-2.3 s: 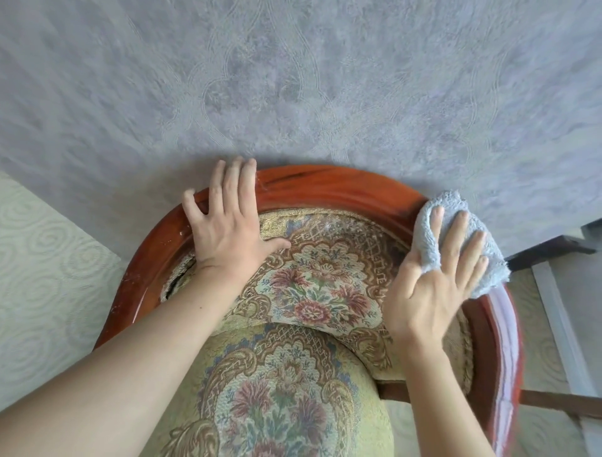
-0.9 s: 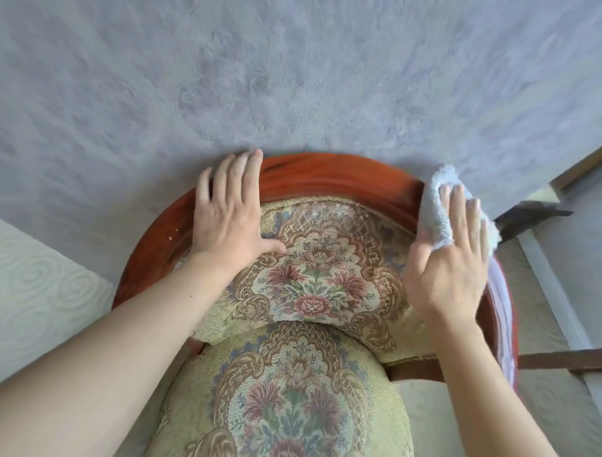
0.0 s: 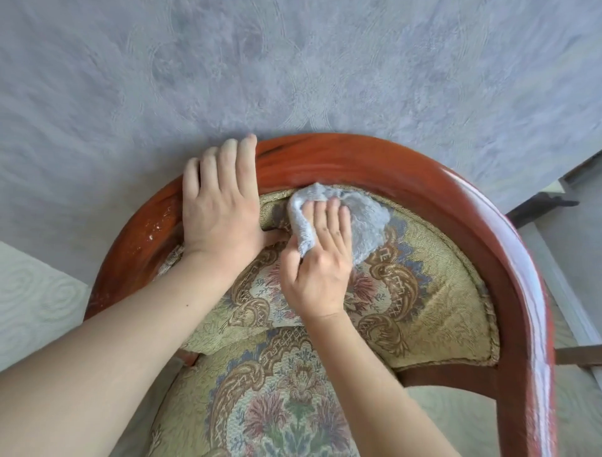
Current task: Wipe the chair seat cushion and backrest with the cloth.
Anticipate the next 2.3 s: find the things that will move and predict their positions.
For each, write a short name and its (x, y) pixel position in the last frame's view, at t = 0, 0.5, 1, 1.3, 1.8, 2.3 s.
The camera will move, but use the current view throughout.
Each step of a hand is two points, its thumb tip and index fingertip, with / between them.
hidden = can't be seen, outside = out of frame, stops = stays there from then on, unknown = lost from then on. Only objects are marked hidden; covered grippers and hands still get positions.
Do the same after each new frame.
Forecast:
light blue-gray cloth: (340, 221) (397, 242) (381, 222) (333, 222) (428, 264) (355, 225)
left hand: (267, 203)/(235, 137) (284, 241)/(236, 138) (279, 240)/(235, 138) (258, 188)/(235, 135) (283, 237)/(236, 137) (285, 227)/(237, 138)
right hand: (298, 239)/(314, 203) (421, 266)/(433, 230) (359, 248)/(381, 215) (292, 238)/(313, 199) (462, 263)/(425, 251) (314, 235)/(329, 202)

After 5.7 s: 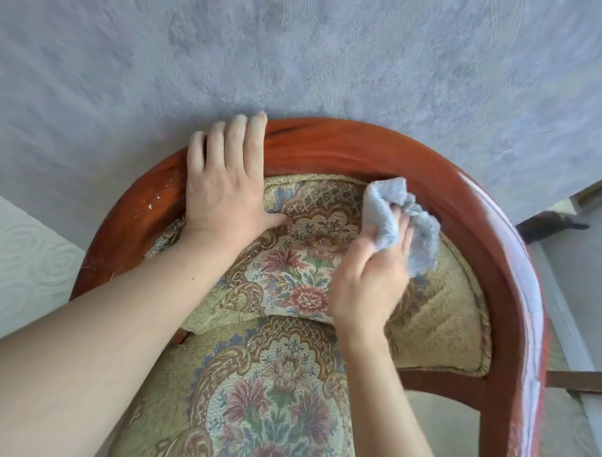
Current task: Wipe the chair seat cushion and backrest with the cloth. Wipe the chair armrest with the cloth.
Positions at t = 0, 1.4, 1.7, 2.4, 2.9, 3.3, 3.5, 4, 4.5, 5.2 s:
light blue-gray cloth: (401, 224) hidden outside outside outside outside outside outside outside outside
left hand: (284, 219)/(245, 115) outside outside outside outside outside outside outside outside outside

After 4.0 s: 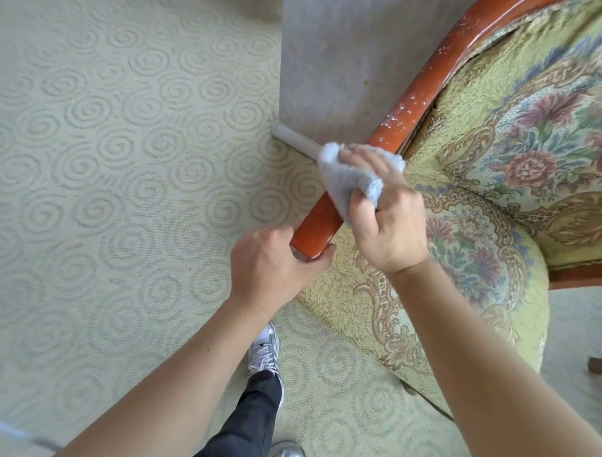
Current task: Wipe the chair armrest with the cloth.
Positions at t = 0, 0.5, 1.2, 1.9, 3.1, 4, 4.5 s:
light blue-gray cloth: (356, 176) (357, 161) (482, 120) outside (424, 94) outside (417, 98)
left hand: (337, 248)/(293, 257) (338, 246)/(294, 257) (422, 148)/(362, 155) (437, 148)/(380, 153) (422, 155)/(382, 148) (408, 152)/(368, 165) (408, 149)/(374, 164)
right hand: (360, 185)/(349, 159) (368, 153)/(356, 135) (512, 117)/(480, 112) outside (436, 107)/(397, 101) outside (431, 108)/(390, 108)

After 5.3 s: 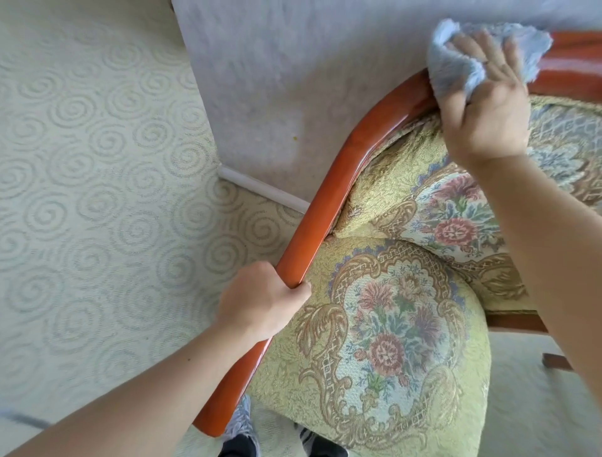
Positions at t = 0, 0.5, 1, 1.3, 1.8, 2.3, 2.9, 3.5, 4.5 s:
light blue-gray cloth: (482, 58) (328, 201) (319, 222) (375, 126) (344, 175) (377, 123) (310, 234) (460, 328) outside
left hand: (308, 280)/(281, 302) (312, 280)/(284, 304) (313, 279)/(291, 295) (310, 280)/(286, 294) (310, 280)/(286, 296) (309, 281)/(286, 298) (310, 289)/(287, 298) (320, 280)/(294, 250) outside
right hand: (461, 81)/(455, 83) (322, 242)/(304, 213) (326, 253)/(304, 231) (373, 156)/(360, 135) (338, 189)/(330, 173) (375, 137)/(376, 122) (314, 250)/(296, 228) (505, 303)/(446, 295) outside

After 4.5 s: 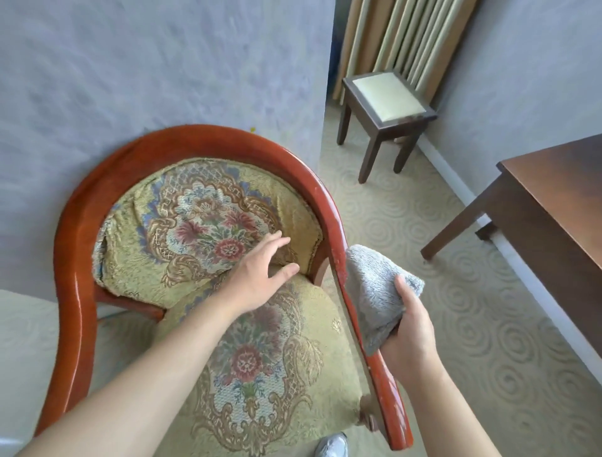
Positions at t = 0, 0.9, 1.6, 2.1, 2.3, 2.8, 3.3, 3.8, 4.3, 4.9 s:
light blue-gray cloth: (378, 291) (352, 279) (314, 187) (332, 218) (311, 183) (324, 210) (345, 261) (328, 209) (343, 266) (426, 361)
left hand: (298, 264)/(289, 235) (304, 194)/(293, 165) (299, 165)/(291, 164) (306, 191)/(293, 163) (294, 163)/(288, 164) (306, 185)/(294, 164) (306, 192)/(292, 164) (305, 192)/(290, 166) (303, 195)/(288, 164) (324, 294)/(362, 257)
right hand: (392, 279)/(370, 275) (338, 259)/(360, 263) (289, 197)/(310, 166) (304, 219)/(337, 204) (285, 196)/(306, 163) (299, 222)/(323, 193) (334, 278)/(345, 247) (311, 214)/(335, 182) (330, 279)/(336, 251) (420, 363)/(446, 346)

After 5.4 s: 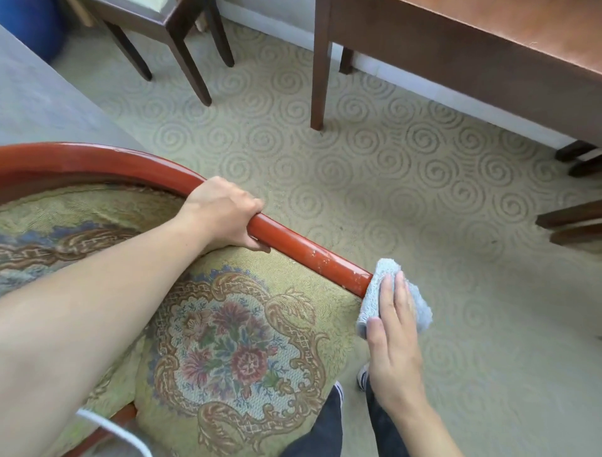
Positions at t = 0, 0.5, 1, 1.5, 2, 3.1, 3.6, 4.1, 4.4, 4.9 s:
light blue-gray cloth: (391, 300) (362, 284) (293, 248) (364, 287) (291, 247) (283, 243) (381, 294) (288, 244) (380, 294) (284, 244)
left hand: (274, 252)/(247, 219) (273, 248)/(250, 212) (271, 226)/(250, 216) (277, 251)/(254, 216) (267, 227)/(245, 214) (253, 210)/(240, 217) (264, 251)/(240, 217) (264, 226)/(239, 219) (266, 247)/(239, 216) (257, 218)/(237, 218)
right hand: (374, 312)/(388, 276) (348, 264)/(364, 248) (270, 216)/(286, 225) (351, 267)/(365, 283) (285, 206)/(290, 225) (274, 200)/(277, 221) (387, 263)/(384, 286) (281, 214)/(290, 231) (397, 271)/(390, 293) (277, 204)/(283, 219)

